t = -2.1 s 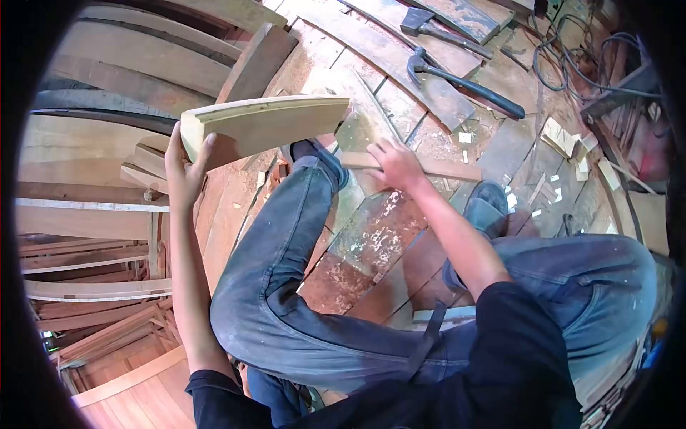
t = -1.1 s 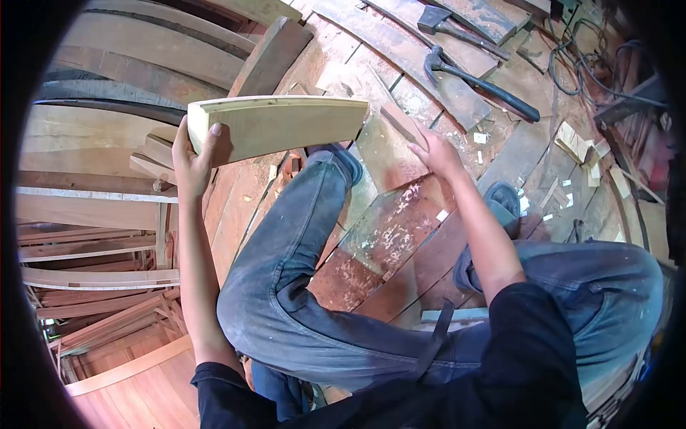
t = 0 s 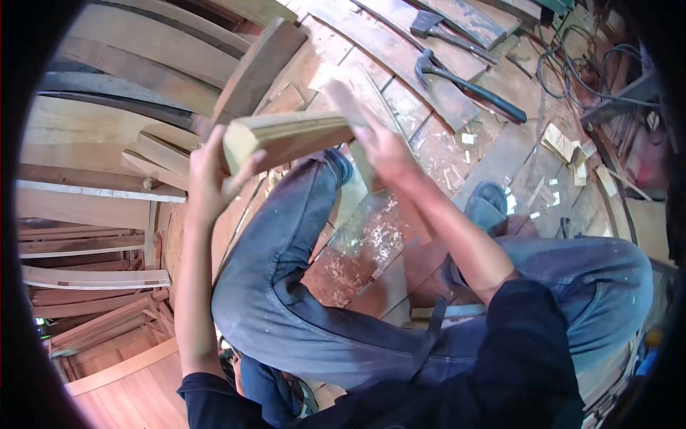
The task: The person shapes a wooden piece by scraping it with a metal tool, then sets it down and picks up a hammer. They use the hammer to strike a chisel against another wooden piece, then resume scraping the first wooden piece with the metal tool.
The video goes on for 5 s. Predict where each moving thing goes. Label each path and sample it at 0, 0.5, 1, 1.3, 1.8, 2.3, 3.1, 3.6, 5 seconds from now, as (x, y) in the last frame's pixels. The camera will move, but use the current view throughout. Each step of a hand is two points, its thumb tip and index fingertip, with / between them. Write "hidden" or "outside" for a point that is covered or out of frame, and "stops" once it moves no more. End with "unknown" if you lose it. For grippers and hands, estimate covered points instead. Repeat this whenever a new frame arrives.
curved pale wooden piece: (292, 137) (290, 139) (283, 139) (282, 142) (275, 145) (276, 145) (287, 140) (293, 143) (269, 146)
long flat sanding stick: (362, 127) (350, 123) (337, 113) (355, 119) (318, 120) (285, 124) (375, 131) (382, 129) (298, 121)
left hand: (259, 155)/(236, 137) (242, 157)/(215, 129) (231, 159)/(202, 131) (234, 165)/(209, 137) (227, 163)/(208, 141) (241, 156)/(225, 139) (239, 156)/(219, 133) (237, 164)/(212, 139) (232, 153)/(202, 125)
right hand: (353, 125)/(355, 97) (348, 131)/(347, 104) (335, 125)/(332, 94) (349, 124)/(352, 100) (318, 133)/(313, 101) (298, 140)/(292, 96) (360, 130)/(365, 108) (371, 125)/(376, 103) (305, 143)/(300, 96)

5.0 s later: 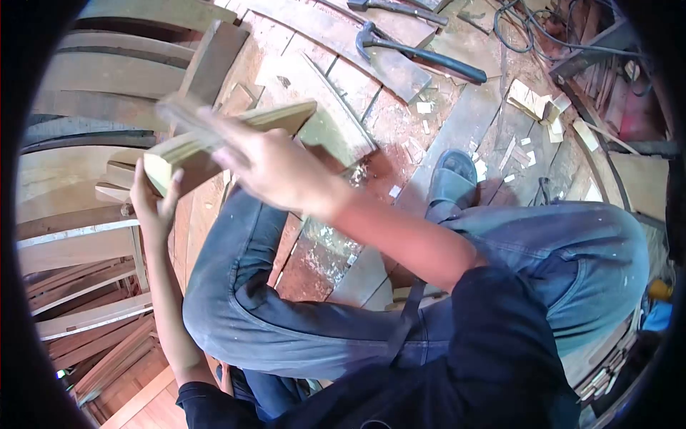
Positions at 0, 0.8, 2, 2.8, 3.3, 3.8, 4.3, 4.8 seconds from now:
curved pale wooden piece: (209, 159) (210, 155) (221, 152) (222, 153) (221, 154) (225, 151) (219, 152) (203, 163)
long flat sanding stick: (214, 135) (254, 125) (283, 114) (284, 113) (305, 116) (328, 116) (280, 112) (207, 143)
left hand: (175, 174)/(145, 155) (175, 183)/(157, 169) (180, 180)/(151, 161) (168, 186)/(150, 170) (172, 186)/(157, 168) (172, 182)/(156, 163) (166, 185)/(143, 167) (170, 178)/(147, 158)
right hand: (225, 156)/(214, 109) (255, 141)/(251, 109) (279, 124)/(280, 91) (277, 124)/(275, 98) (296, 117)/(299, 96) (312, 102)/(309, 76) (276, 125)/(274, 94) (207, 158)/(200, 110)

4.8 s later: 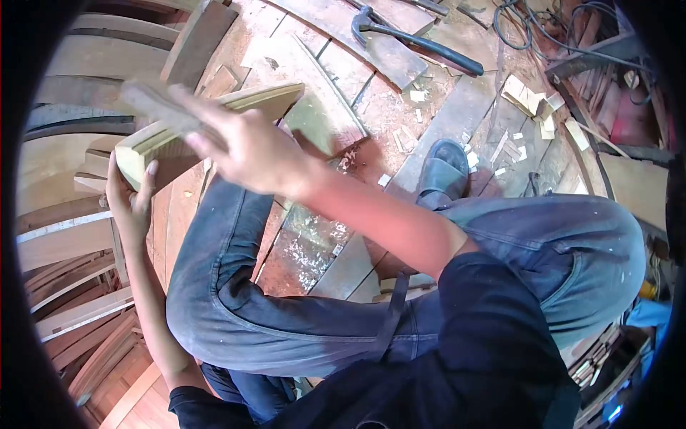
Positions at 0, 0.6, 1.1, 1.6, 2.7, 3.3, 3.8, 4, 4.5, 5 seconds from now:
curved pale wooden piece: (184, 147) (177, 155) (226, 117) (184, 148) (184, 143) (213, 118) (195, 136) (213, 126) (209, 126) (184, 147)
long flat sanding stick: (191, 122) (182, 137) (160, 154) (200, 116) (193, 124) (149, 153) (251, 103) (151, 167) (135, 173) (195, 127)
left hand: (148, 164)/(124, 142) (146, 171)/(124, 149) (146, 171)/(122, 149) (147, 170)/(121, 149) (151, 163)/(133, 146) (152, 165)/(140, 150) stops
right hand: (190, 138)/(185, 85) (196, 156)/(180, 102) (175, 168)/(158, 112) (199, 134)/(190, 90) (197, 140)/(189, 90) (165, 165)/(147, 104) (239, 111)/(240, 79) (168, 183)/(140, 128) (154, 188)/(130, 129) (201, 141)/(189, 98)

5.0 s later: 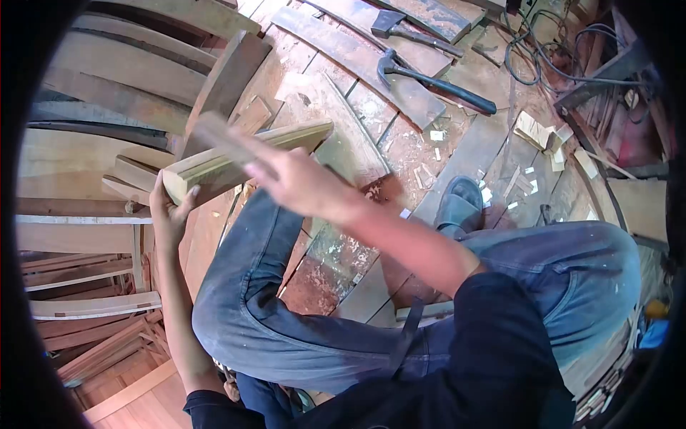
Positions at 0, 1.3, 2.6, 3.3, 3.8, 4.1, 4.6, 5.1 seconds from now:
curved pale wooden piece: (227, 169) (229, 174) (238, 163) (242, 163) (241, 166) (233, 167) (247, 160) (256, 153)
long flat sanding stick: (244, 153) (242, 158) (310, 134) (345, 136) (321, 128) (248, 152) (328, 139) (241, 193)
left hand: (195, 184)/(184, 169) (198, 190)/(186, 174) (192, 185)/(181, 170) (194, 185)/(184, 169) (199, 186)/(188, 172) (205, 177)/(191, 164) (209, 179)/(195, 164) (203, 190)/(188, 166)
right hand: (249, 166)/(239, 127) (244, 170)/(240, 130) (303, 143)/(308, 113) (335, 135)/(338, 110) (315, 136)/(320, 113) (249, 169)/(247, 119) (320, 147)/(327, 127) (251, 215)/(237, 168)

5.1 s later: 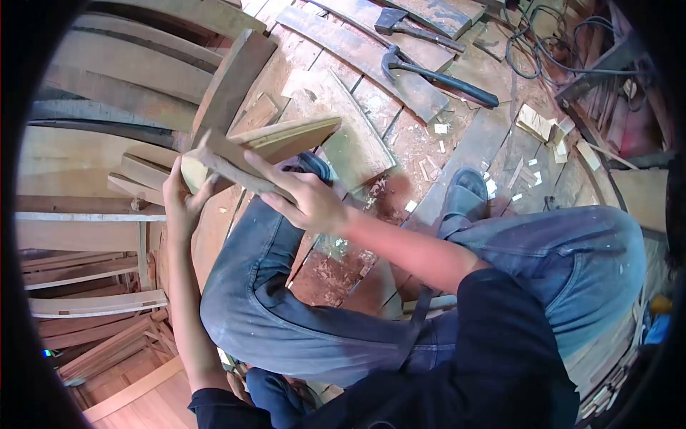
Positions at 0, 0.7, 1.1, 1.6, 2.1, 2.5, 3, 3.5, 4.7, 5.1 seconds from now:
curved pale wooden piece: (266, 143) (240, 156) (255, 148) (254, 148) (263, 157) (273, 144) (262, 148) (250, 149) (255, 139) (257, 147)
long flat sanding stick: (252, 177) (260, 137) (346, 132) (352, 128) (363, 117) (363, 119) (349, 128) (270, 137) (309, 130) (339, 130)
left hand: (213, 178)/(198, 155) (206, 168)/(193, 152) (217, 166)/(203, 151) (209, 166)/(196, 150) (199, 184)/(191, 156) (203, 183)/(204, 155) (234, 196)/(175, 125) (242, 168)/(191, 113) (245, 158)/(184, 102) (243, 171)/(180, 116)
right hand: (261, 200)/(249, 152) (265, 151)/(258, 114) (330, 128)/(333, 104) (346, 128)/(347, 107) (356, 115)/(356, 95) (357, 117)/(357, 98) (351, 133)/(349, 116) (277, 147)/(265, 122) (313, 133)/(299, 114) (336, 132)/(328, 117)

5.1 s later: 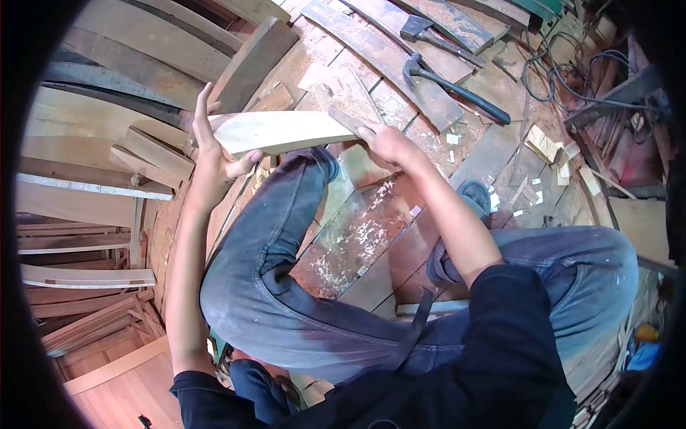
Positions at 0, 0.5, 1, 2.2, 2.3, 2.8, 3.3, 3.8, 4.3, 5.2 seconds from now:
curved pale wooden piece: (281, 131) (278, 132) (270, 135) (280, 131) (286, 129) (281, 132) (275, 139) (287, 119) (279, 125) (287, 111)
long flat sanding stick: (357, 128) (338, 122) (292, 124) (327, 125) (370, 132) (334, 124) (280, 126) (267, 129) (315, 121) (418, 127)
left hand: (265, 153)/(205, 88) (265, 155)/(202, 89) (264, 155)/(202, 85) (265, 152)/(202, 84) (264, 150)/(201, 83) (262, 153)/(197, 87) (268, 153)/(197, 83) (272, 156)/(199, 79) (267, 142)/(201, 75) (238, 110)/(182, 68)
right hand: (354, 128)/(347, 113) (340, 126)/(331, 111) (300, 129)/(288, 108) (332, 127)/(322, 111) (360, 131)/(344, 114) (339, 128)/(332, 114) (297, 133)/(287, 111) (287, 137)/(276, 112) (323, 131)/(313, 108) (420, 104)/(425, 85)

